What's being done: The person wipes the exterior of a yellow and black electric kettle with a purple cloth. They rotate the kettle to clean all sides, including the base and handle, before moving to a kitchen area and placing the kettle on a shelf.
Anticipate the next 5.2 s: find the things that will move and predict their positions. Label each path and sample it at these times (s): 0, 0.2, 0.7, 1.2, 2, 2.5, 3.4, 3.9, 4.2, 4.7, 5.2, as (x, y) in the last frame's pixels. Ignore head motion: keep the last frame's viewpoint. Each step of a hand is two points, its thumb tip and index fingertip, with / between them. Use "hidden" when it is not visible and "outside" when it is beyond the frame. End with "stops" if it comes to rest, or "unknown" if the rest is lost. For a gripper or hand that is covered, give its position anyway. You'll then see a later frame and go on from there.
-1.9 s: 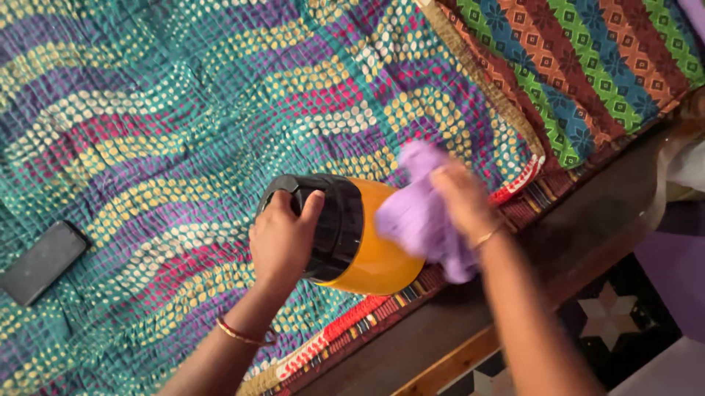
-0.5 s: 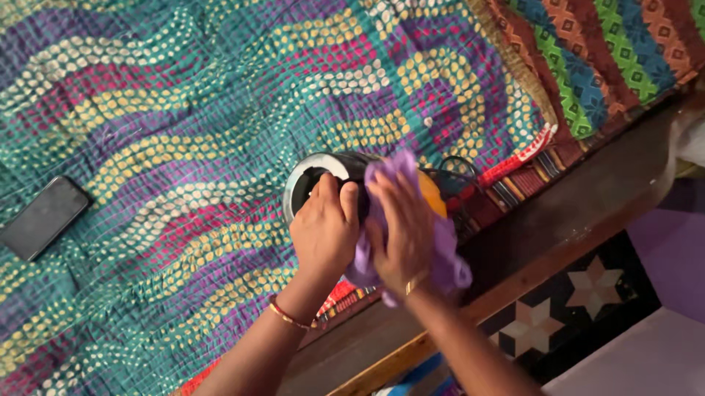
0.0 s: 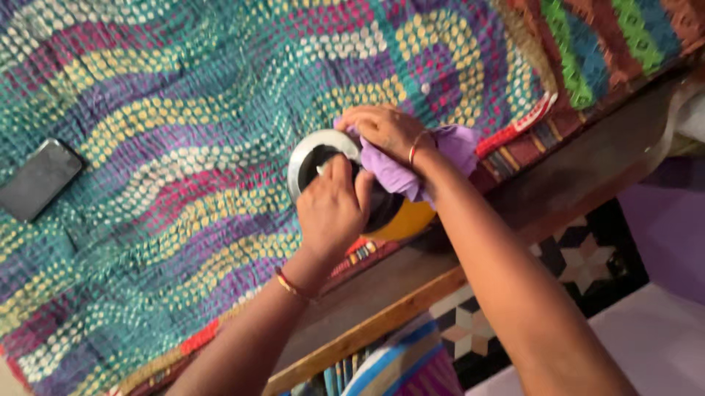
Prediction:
yellow and black electric appliance: (361, 185) (355, 159) (351, 154) (365, 153) (351, 146) (311, 145) (378, 147) (371, 146) (360, 146) (371, 141) (347, 131)
purple cloth: (410, 160) (387, 208) (402, 181) (424, 193) (410, 187) (431, 189) (444, 220) (599, 121) (423, 125) (500, 163) (379, 195)
left hand: (370, 171)/(348, 175) (342, 128)/(326, 141) (351, 118)/(319, 126) (357, 132)/(329, 130) (306, 112)/(288, 121) (221, 129)/(236, 147) (393, 135)/(351, 89) (362, 113)/(356, 69) (378, 103)/(370, 63) (354, 95)/(347, 59) (326, 98)/(322, 58)
right hand: (359, 127)/(344, 127) (364, 190)/(367, 156) (390, 145)/(394, 117) (449, 154)/(448, 141) (430, 154)/(434, 131) (444, 131)/(448, 111) (481, 125)/(485, 111) (610, 44)/(638, 16) (404, 81)/(439, 37) (445, 179)/(424, 171) (382, 209)/(354, 199)

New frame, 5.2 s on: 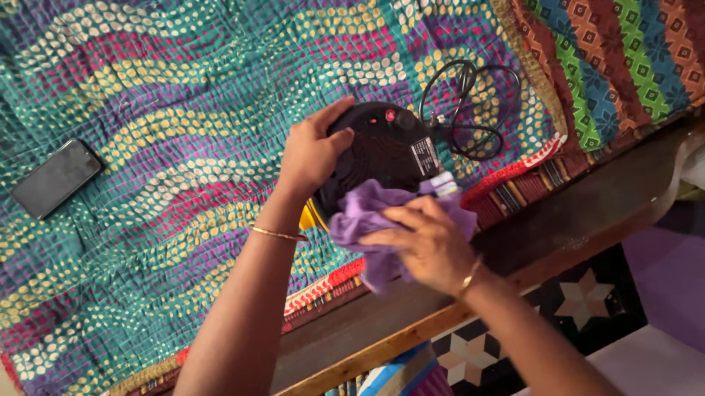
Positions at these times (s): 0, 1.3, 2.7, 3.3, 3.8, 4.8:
yellow and black electric appliance: (369, 165) (377, 163) (435, 167) (392, 158) (386, 166) (399, 145)
purple cloth: (394, 229) (428, 178) (558, 168) (435, 175) (455, 167) (462, 203)
left hand: (353, 132)/(352, 95) (392, 115)/(387, 86) (358, 149)/(358, 160) (345, 122)/(333, 144) (327, 122)/(314, 137) (353, 79)/(333, 100)
right hand: (396, 243)/(370, 231) (428, 207)/(429, 176) (576, 150)/(586, 144) (434, 158)/(459, 151) (431, 206)/(437, 179) (456, 222)/(466, 183)

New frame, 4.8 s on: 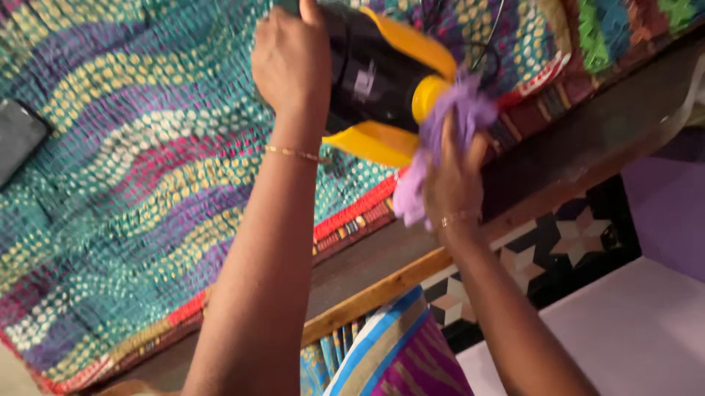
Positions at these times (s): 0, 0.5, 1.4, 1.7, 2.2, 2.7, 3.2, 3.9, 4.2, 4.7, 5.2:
yellow and black electric appliance: (369, 82) (370, 89) (381, 88) (385, 83) (384, 100) (369, 110) (368, 103) (383, 72) (389, 55) (393, 99) (391, 93)
purple cloth: (443, 145) (446, 160) (460, 143) (405, 191) (414, 218) (445, 134) (437, 124) (409, 137) (426, 128) (396, 155) (415, 134)
left hand: outside/(288, 32) outside/(292, 30) (354, 5)/(332, 35) (364, 5)/(340, 35) (361, 10)/(334, 35) (373, 60)/(348, 76) (377, 61)/(354, 78) (383, 35)/(350, 24) (359, 111)/(354, 56) (380, 87)/(337, 102) (356, 58)/(338, 87)
right hand: (438, 167)/(446, 121) (432, 181)/(438, 142) (458, 121)/(467, 104) (402, 172)/(416, 148) (414, 199)/(429, 161) (416, 33)/(419, 39) (424, 63)/(429, 53) (401, 133)/(433, 91) (438, 114)/(466, 73) (367, 171)/(391, 129) (413, 120)/(430, 75)

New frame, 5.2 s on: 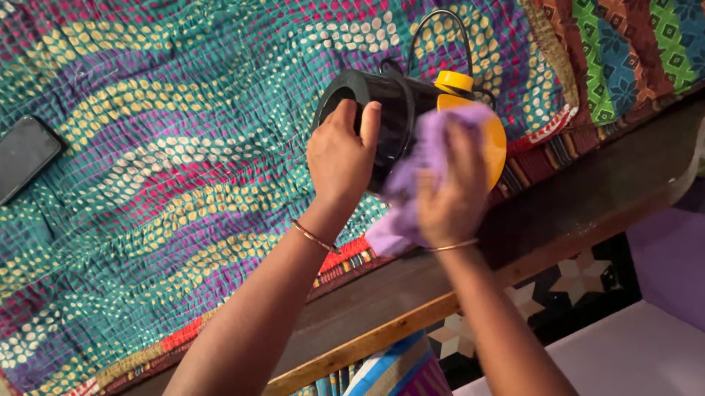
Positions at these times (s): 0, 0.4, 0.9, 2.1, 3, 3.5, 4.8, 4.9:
yellow and black electric appliance: (408, 134) (426, 118) (414, 141) (361, 132) (374, 137) (384, 116) (379, 79) (382, 90)
purple cloth: (430, 176) (428, 139) (450, 212) (421, 182) (452, 175) (536, 172) (539, 151) (542, 146)
black power cord: (436, 46) (436, 46) (436, 46) (436, 46) (436, 46) (436, 46) (436, 46) (508, 97)
left hand: (376, 100)/(355, 125) (399, 58)/(374, 83) (352, 191)/(344, 153) (341, 66)/(327, 95) (365, 178)/(343, 143) (345, 88)/(319, 104) (435, 98)/(393, 105) (442, 116)/(406, 117)
right hand: (428, 162)/(447, 120) (418, 144)/(445, 105) (525, 139)/(505, 138) (408, 156)/(439, 121) (454, 141)/(473, 121) (576, 147)/(597, 139) (559, 117)/(570, 115) (529, 128)/(535, 129)

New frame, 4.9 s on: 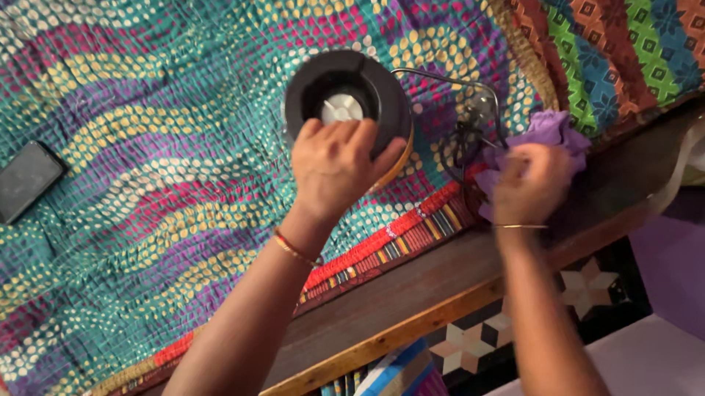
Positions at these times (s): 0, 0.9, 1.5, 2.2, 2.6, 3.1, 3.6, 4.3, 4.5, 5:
yellow and black electric appliance: (350, 119) (361, 139) stops
black power cord: (479, 121) (444, 379) (334, 334) (453, 386) outside (352, 335) (223, 326) (137, 124) (184, 137) (419, 116)
left hand: (405, 144)/(370, 145) (437, 254)/(403, 195) (372, 276)/(396, 245) (396, 288)/(411, 282) (339, 255)/(378, 199) (361, 195)/(400, 218) (114, 339)/(195, 334) outside (143, 202)/(180, 188) (406, 253)/(410, 248)
right hand: (505, 150)/(512, 150) outside (477, 307)/(475, 271) (566, 287)/(581, 252) outside (377, 370)/(381, 345) (325, 242)/(334, 210) (211, 117)/(204, 130) (281, 43)/(283, 45) (447, 30)/(451, 21)

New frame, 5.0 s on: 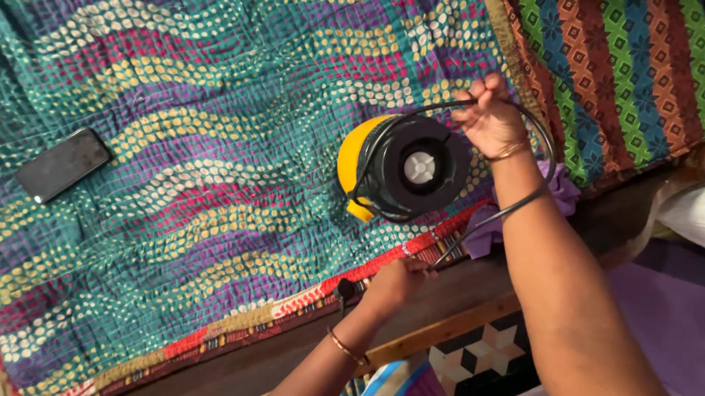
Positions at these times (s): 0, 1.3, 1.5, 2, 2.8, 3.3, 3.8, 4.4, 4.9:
black power cord: (474, 165) (356, 138) (429, 117) (469, 145) (373, 200) (368, 206) (370, 215) stops
left hand: (426, 275)/(428, 271) (376, 73)/(381, 65) (474, 63)/(468, 58) (509, 118)/(519, 111) (353, 206)/(346, 193) (359, 207)/(356, 205) (380, 256)/(376, 242) (387, 245)/(376, 222) (380, 247)/(366, 245)
right hand: (484, 96)/(487, 88) (477, 170)/(470, 159) (483, 124)/(517, 92) (475, 150)/(472, 151) (429, 241)/(428, 233) (393, 257)/(411, 229) (388, 247)/(413, 229) (395, 253)/(403, 225) (393, 257)/(395, 223)

